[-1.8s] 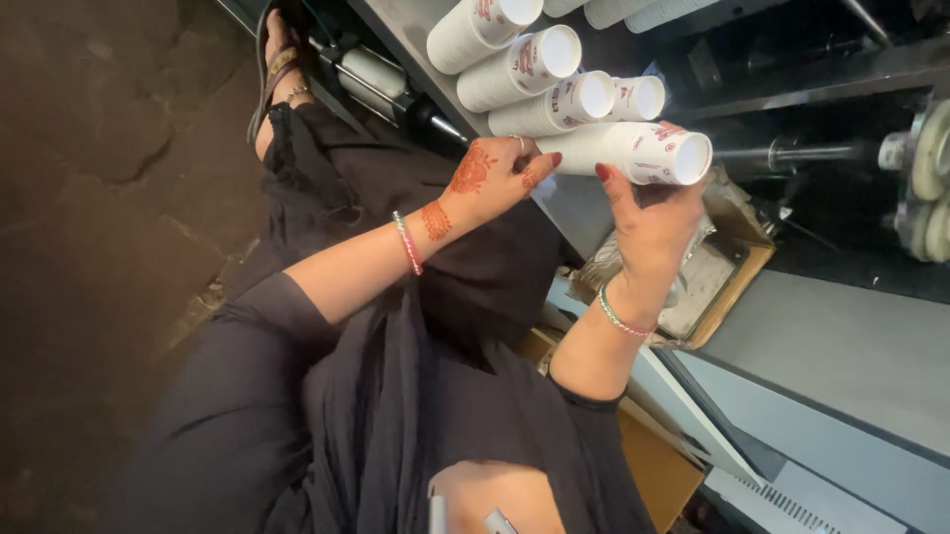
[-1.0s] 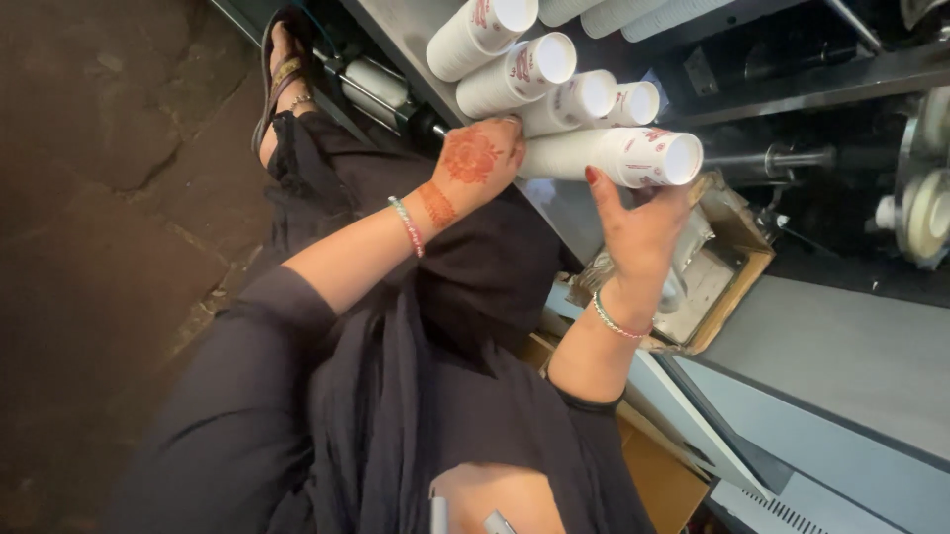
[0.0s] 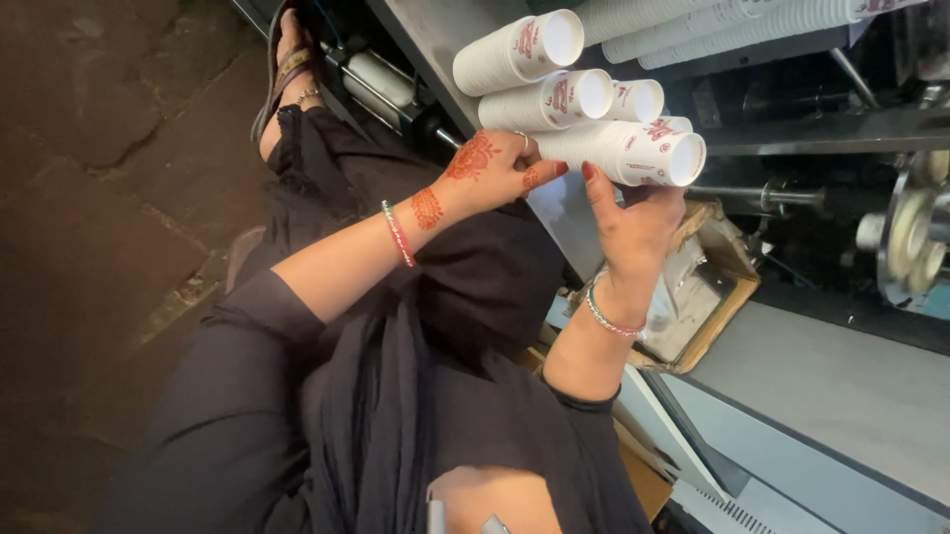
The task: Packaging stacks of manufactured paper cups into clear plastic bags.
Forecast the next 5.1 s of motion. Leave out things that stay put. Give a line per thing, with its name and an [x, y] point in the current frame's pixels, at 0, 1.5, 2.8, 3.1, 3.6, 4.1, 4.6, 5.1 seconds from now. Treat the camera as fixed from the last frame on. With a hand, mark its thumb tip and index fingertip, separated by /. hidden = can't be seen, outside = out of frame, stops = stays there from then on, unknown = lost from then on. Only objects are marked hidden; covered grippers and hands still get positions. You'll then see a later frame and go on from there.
white printed paper cup stack: [616, 151] [561, 122] stops
white printed paper cup stack: hidden [590, 166] [649, 212] [651, 183] [650, 185] [632, 143] [643, 127] [643, 127]
white printed paper cup stack: hidden hidden hidden hidden hidden [735, 229] [592, 173] [606, 168]
right hand: [586, 170]/[649, 129] [585, 218]/[610, 195] [601, 236]/[657, 174] [603, 197]/[667, 159] [596, 197]/[654, 164] [653, 217]/[731, 197] [536, 190]/[565, 174] [598, 198]/[639, 162]

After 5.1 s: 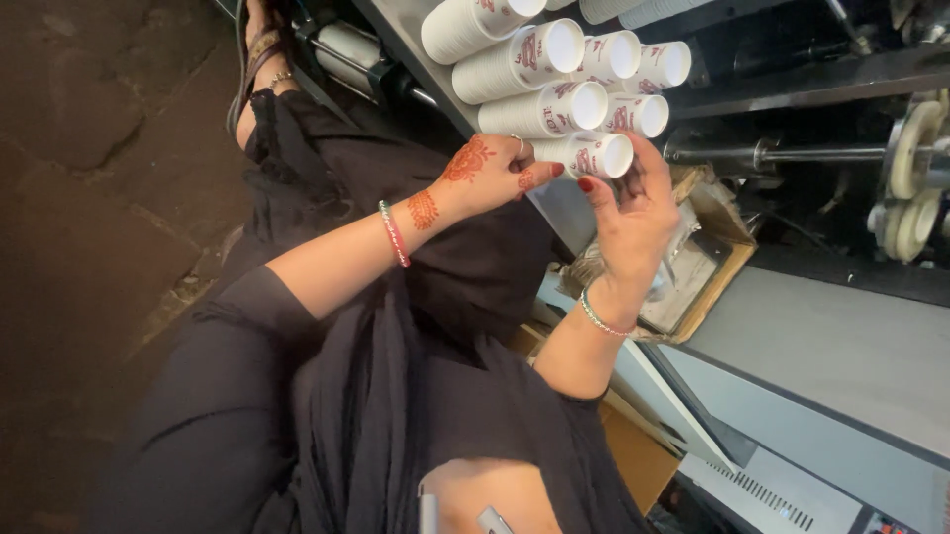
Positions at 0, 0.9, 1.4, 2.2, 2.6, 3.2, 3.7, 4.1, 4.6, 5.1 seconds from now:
white printed paper cup stack: [582, 156] [623, 156] stops
short white paper cup stack: hidden [551, 175] [547, 169] [628, 170] hidden hidden hidden hidden hidden hidden
white printed paper cup stack: hidden hidden hidden [590, 202] [589, 205] [568, 169] [550, 175] [561, 153] [636, 181] [636, 181]
short white paper cup stack: hidden hidden hidden hidden hidden hidden hidden [677, 192] [557, 186] [559, 186]
left hand: [560, 173]/[524, 188] outside unknown
right hand: [582, 180]/[623, 141] [550, 179]/[576, 160] [537, 174]/[569, 158] [595, 183]/[638, 147] [579, 216]/[602, 161] [568, 177]/[613, 137] [557, 180]/[601, 135] [640, 199]/[702, 170] [538, 195]/[569, 172] [530, 193]/[573, 173]

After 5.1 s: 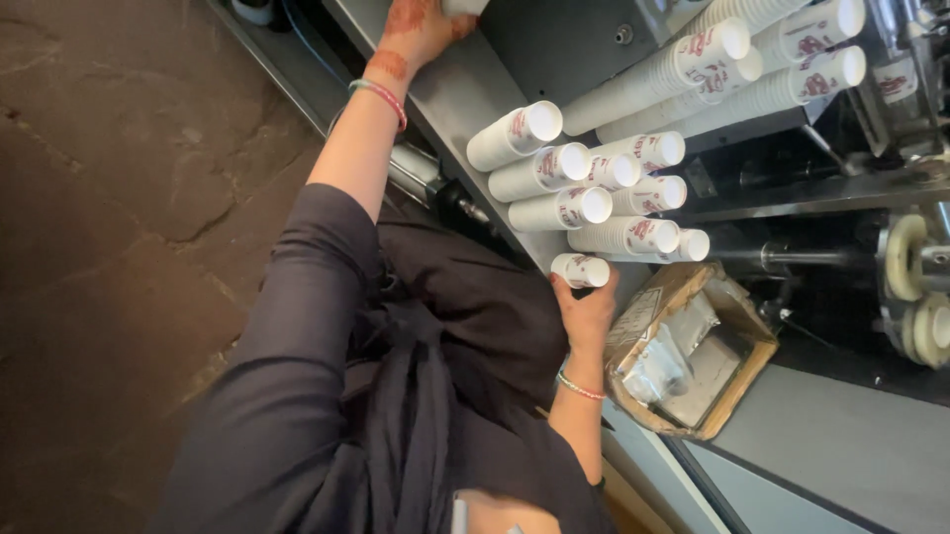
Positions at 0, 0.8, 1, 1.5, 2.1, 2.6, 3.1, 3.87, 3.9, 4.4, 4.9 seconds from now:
short white paper cup stack: [580, 270] [695, 273] hidden hidden hidden hidden hidden hidden hidden hidden hidden
white printed paper cup stack: hidden [595, 266] [626, 272] [623, 255] [623, 259] [623, 193] stops
white printed paper cup stack: hidden hidden hidden hidden hidden [591, 275] [574, 244] [600, 236] [616, 232] stops
short white paper cup stack: hidden hidden hidden hidden hidden hidden hidden [666, 277] [672, 284] [560, 311] [562, 307]
right hand: [554, 274]/[593, 259] [639, 293]/[702, 248] [596, 285]/[646, 253] [578, 263]/[624, 233] [584, 261]/[631, 234] [551, 282]/[583, 257] [543, 267]/[564, 249] [643, 280]/[682, 252] [645, 290]/[685, 260] [550, 323]/[569, 292] [550, 320]/[570, 287]

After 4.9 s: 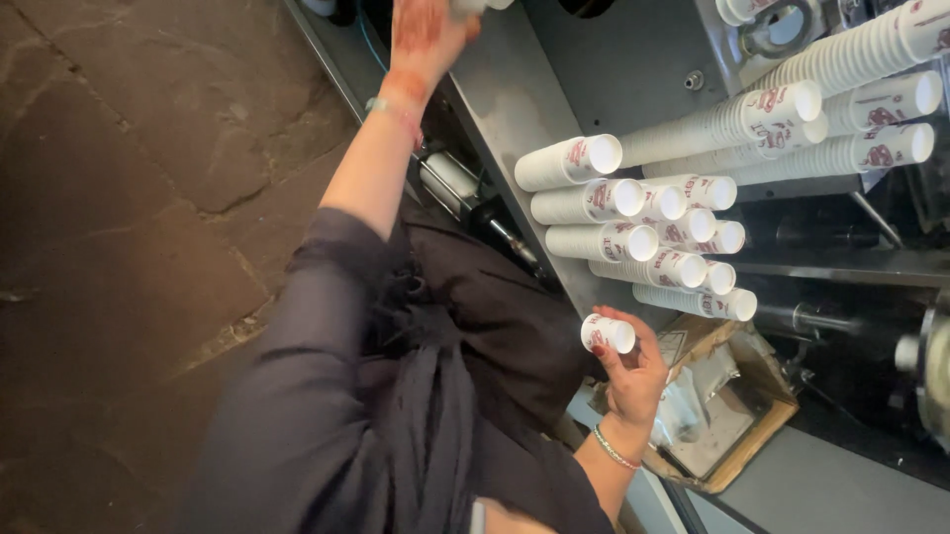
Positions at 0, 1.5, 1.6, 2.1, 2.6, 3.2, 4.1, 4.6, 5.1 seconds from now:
short white paper cup stack: [607, 334] [607, 279] [609, 278] [618, 282] [618, 282] hidden hidden hidden hidden
white printed paper cup stack: hidden hidden [487, 89] [608, 368] [684, 318] [697, 316] [704, 325] [637, 321] [611, 284]
right hand: [595, 345]/[618, 315] [577, 281]/[609, 276] [579, 283]/[612, 280] [579, 351]/[609, 315] [623, 308]/[664, 294] [614, 306]/[667, 287] [634, 304]/[687, 293] [591, 316]/[624, 297] [577, 300]/[602, 282]

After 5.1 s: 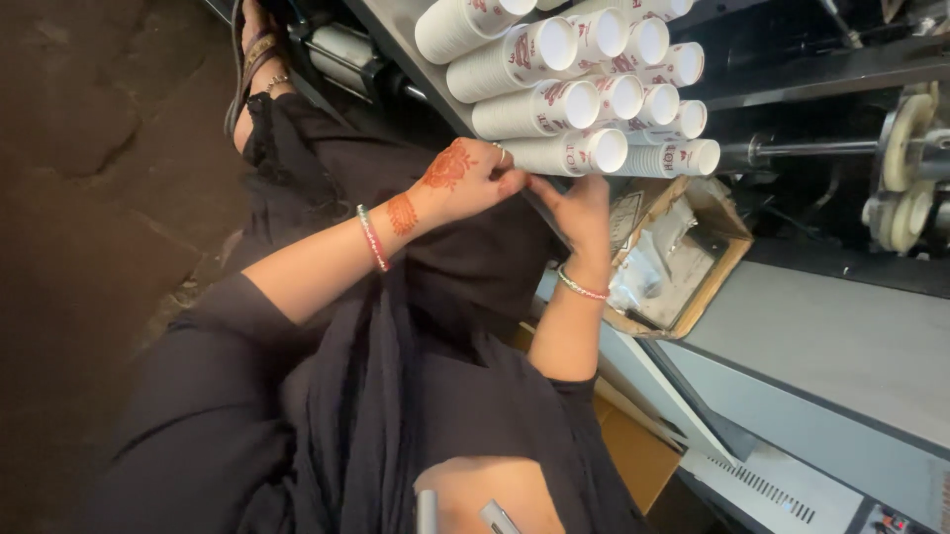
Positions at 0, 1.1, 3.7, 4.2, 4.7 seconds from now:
white printed paper cup stack: [564, 153] [638, 121] stops
left hand: [523, 178]/[505, 177] [540, 184]/[535, 181] [551, 254]/[563, 249] [554, 209]/[560, 207] [484, 68]/[482, 56]
right hand: [530, 180]/[554, 152] [571, 210]/[595, 187] unknown

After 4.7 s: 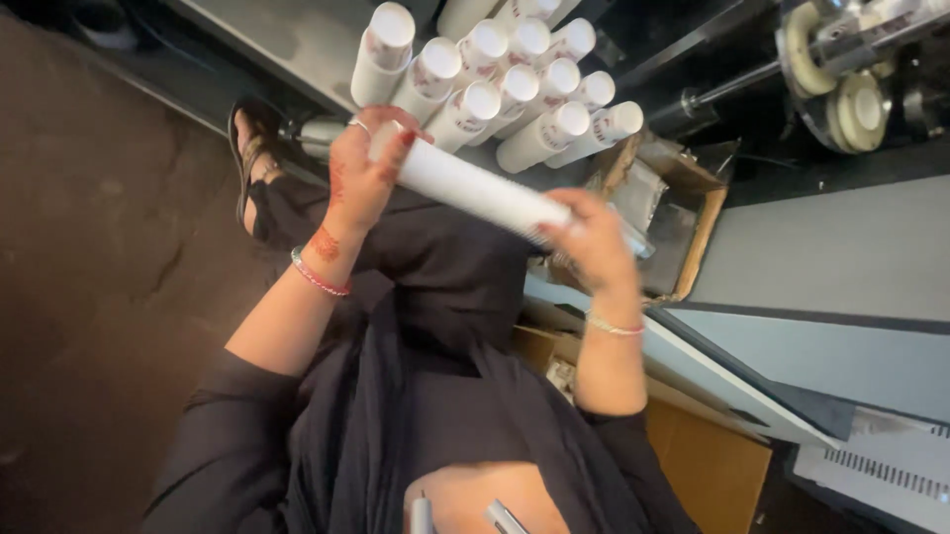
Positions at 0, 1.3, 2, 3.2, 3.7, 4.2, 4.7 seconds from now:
white printed paper cup stack: [475, 185] [469, 152] [471, 152] [497, 135] stops
white printed paper cup stack: hidden hidden [612, 160] [528, 180] [595, 171] [550, 168] [548, 158]
white printed paper cup stack: hidden hidden hidden hidden [431, 170] [473, 178] [467, 176]
left hand: [411, 137]/[411, 127] [483, 178]/[472, 197] [507, 175]/[504, 182] unknown
right hand: [540, 230]/[546, 200] [508, 177]/[541, 142] [550, 169]/[619, 133] [495, 197]/[523, 173] [537, 191]/[584, 145] [496, 191]/[535, 145] [489, 185]/[525, 146]

